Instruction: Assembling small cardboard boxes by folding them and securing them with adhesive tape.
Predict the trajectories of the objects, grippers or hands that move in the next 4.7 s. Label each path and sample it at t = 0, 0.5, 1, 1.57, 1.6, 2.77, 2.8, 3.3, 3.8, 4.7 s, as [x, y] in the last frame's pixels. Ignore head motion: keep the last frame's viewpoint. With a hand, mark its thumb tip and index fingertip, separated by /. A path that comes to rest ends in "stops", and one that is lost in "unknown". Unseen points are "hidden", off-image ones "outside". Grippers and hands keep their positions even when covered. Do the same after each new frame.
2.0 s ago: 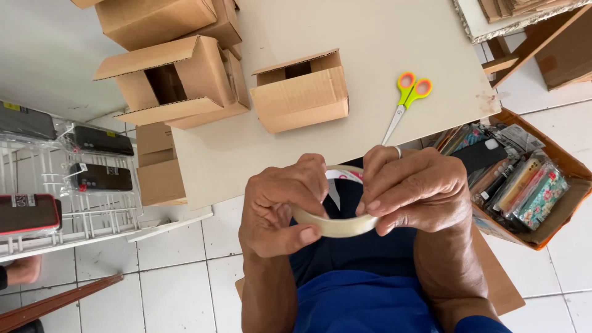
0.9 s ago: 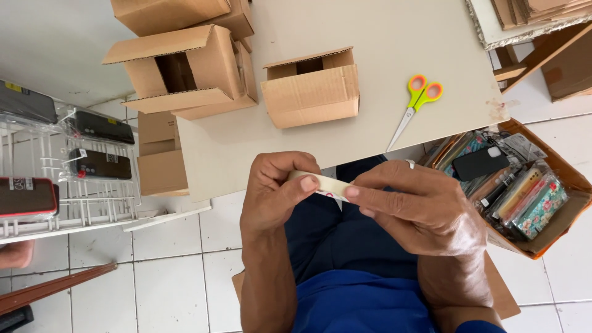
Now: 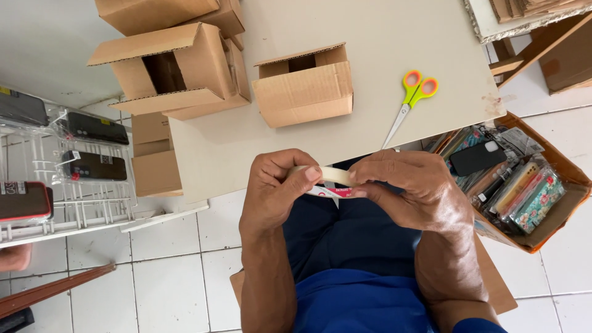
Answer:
roll of clear adhesive tape: [327, 182] [321, 151] [314, 165] [308, 161] [308, 162] [304, 156] [304, 155] [300, 152] [309, 151] [328, 189]
left hand: [317, 169]/[319, 181] [339, 189]/[332, 177] [351, 206]/[337, 196] [350, 192]/[339, 184] [350, 192]/[340, 184] [335, 164]/[339, 170] [332, 163]/[340, 170] [326, 163]/[334, 167] [349, 180]/[338, 173] [310, 186]/[328, 180]
right hand: [354, 188]/[353, 178] [354, 163]/[355, 143] [365, 158]/[364, 165] [355, 170]/[356, 158] [355, 171]/[356, 160] [336, 165]/[346, 164] [336, 165]/[347, 162] [325, 172]/[339, 169] [356, 156]/[359, 144] [345, 201]/[346, 190]

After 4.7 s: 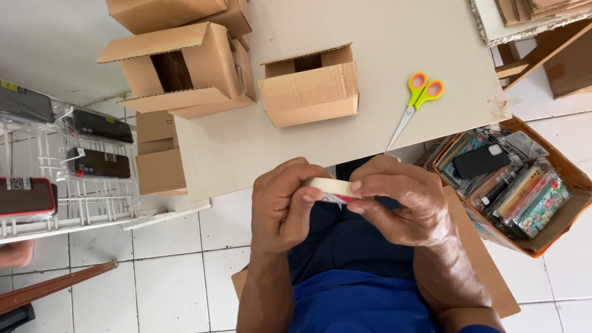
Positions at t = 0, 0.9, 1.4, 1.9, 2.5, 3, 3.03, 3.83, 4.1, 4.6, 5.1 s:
roll of clear adhesive tape: [333, 190] [330, 201] [331, 192] [330, 192] [337, 197] [339, 198] [338, 198] [332, 173] [330, 172] [333, 176] [327, 176]
left hand: [316, 186]/[334, 181] [303, 171]/[325, 176] [303, 166]/[324, 172] [305, 172]/[323, 178] [322, 174]/[336, 182] [320, 173]/[338, 183] [321, 173]/[338, 183] [334, 188]/[332, 172] [349, 193]/[342, 174] [356, 201]/[346, 182] [360, 201]/[350, 182]
right hand: [350, 202]/[351, 191] [345, 206]/[352, 197] [348, 209]/[360, 163] [345, 212]/[358, 195] [367, 191]/[359, 188] [367, 201]/[358, 199] [366, 201]/[359, 200] [361, 172]/[362, 164] [362, 165]/[363, 158] [383, 154]/[372, 168] [366, 160]/[362, 160]

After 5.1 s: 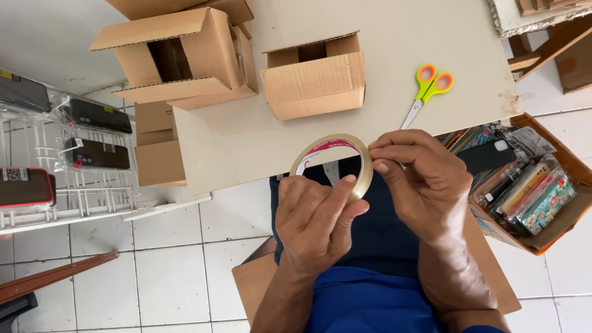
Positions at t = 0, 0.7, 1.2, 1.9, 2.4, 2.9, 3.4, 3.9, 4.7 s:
roll of clear adhesive tape: [331, 171] [326, 170] [330, 172] [343, 205] [341, 204] [345, 186] [347, 184] [378, 198] [380, 196]
left hand: [366, 198]/[355, 178] [361, 191]/[349, 172] [362, 195]/[353, 177] [315, 178]/[335, 184] [311, 172]/[333, 178] [320, 194]/[329, 185] [364, 202]/[358, 206] [378, 240]/[389, 225] [384, 238]/[395, 221]
right hand: [373, 155]/[368, 155] [367, 157]/[365, 149] [376, 149]/[368, 162] [349, 218]/[359, 196] [342, 214]/[352, 197] [354, 191]/[367, 172] [359, 196]/[362, 189] [401, 225]/[392, 204] [397, 222]/[399, 211]

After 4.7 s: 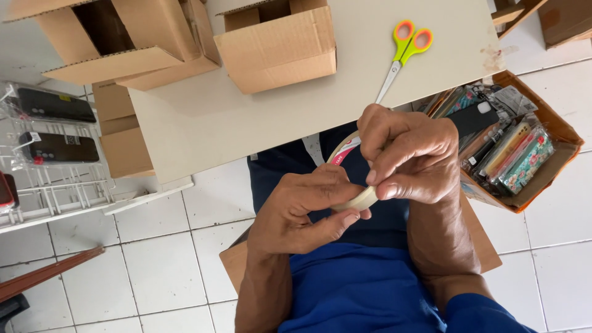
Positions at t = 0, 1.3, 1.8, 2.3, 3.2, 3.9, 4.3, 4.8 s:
roll of clear adhesive tape: [354, 172] [359, 168] [330, 127] [303, 129] [304, 135] [286, 133] [285, 139] [281, 145]
left hand: [361, 217]/[372, 198] [348, 208]/[375, 178] [336, 168]/[334, 121] [329, 166]/[311, 123] [335, 163]/[312, 130] [336, 155]/[304, 141] [332, 158]/[308, 144] [329, 158]/[307, 147]
right hand: [374, 198]/[375, 187] [382, 168]/[373, 162] [359, 174]/[362, 148] [332, 132]/[337, 138] [333, 148]/[336, 129] [325, 153]/[332, 140] [326, 150]/[328, 151] [322, 147]/[320, 147]

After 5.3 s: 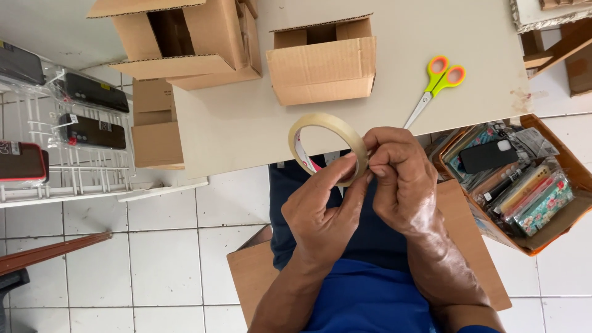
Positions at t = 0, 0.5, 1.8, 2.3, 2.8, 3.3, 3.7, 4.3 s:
roll of clear adhesive tape: [328, 150] [326, 148] [362, 196] [367, 207] [377, 201] [373, 205] [372, 209] [367, 188]
left hand: [369, 174]/[351, 156] [367, 176]/[343, 156] [380, 184]/[375, 151] [384, 212]/[379, 160] [391, 220]/[377, 150] [390, 208]/[390, 171] [387, 205]/[388, 177] [382, 205]/[392, 174]
right hand: [379, 155]/[374, 162] [363, 166]/[382, 131] [372, 154]/[371, 158] [387, 153]/[388, 160] [408, 170]/[391, 165] [395, 161]/[400, 168] [399, 155]/[402, 162] [389, 158]/[390, 161]

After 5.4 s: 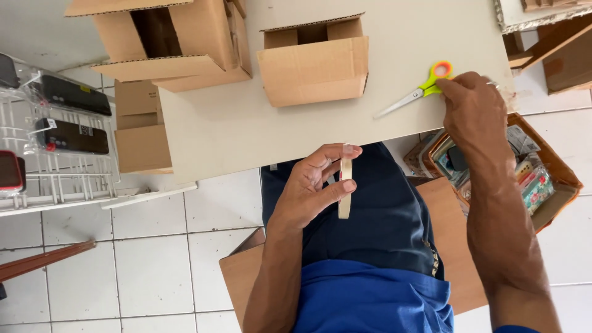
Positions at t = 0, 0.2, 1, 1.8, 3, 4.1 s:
roll of clear adhesive tape: [345, 187] [344, 186] [336, 186] [335, 194] [350, 208] [351, 207]
yellow-green and orange scissors: [423, 91] [423, 91] [423, 84] [408, 183] [411, 189] [410, 99]
left hand: [353, 181]/[355, 155] [348, 177]/[354, 153] [338, 169]/[344, 152] [342, 186]/[344, 161] [358, 201]/[365, 177] [360, 206]/[358, 158]
right hand: [446, 93]/[438, 81] [451, 90]/[439, 84] [448, 99]/[439, 80] [436, 194]/[407, 176] [432, 200]/[407, 194] [424, 120]/[418, 112]

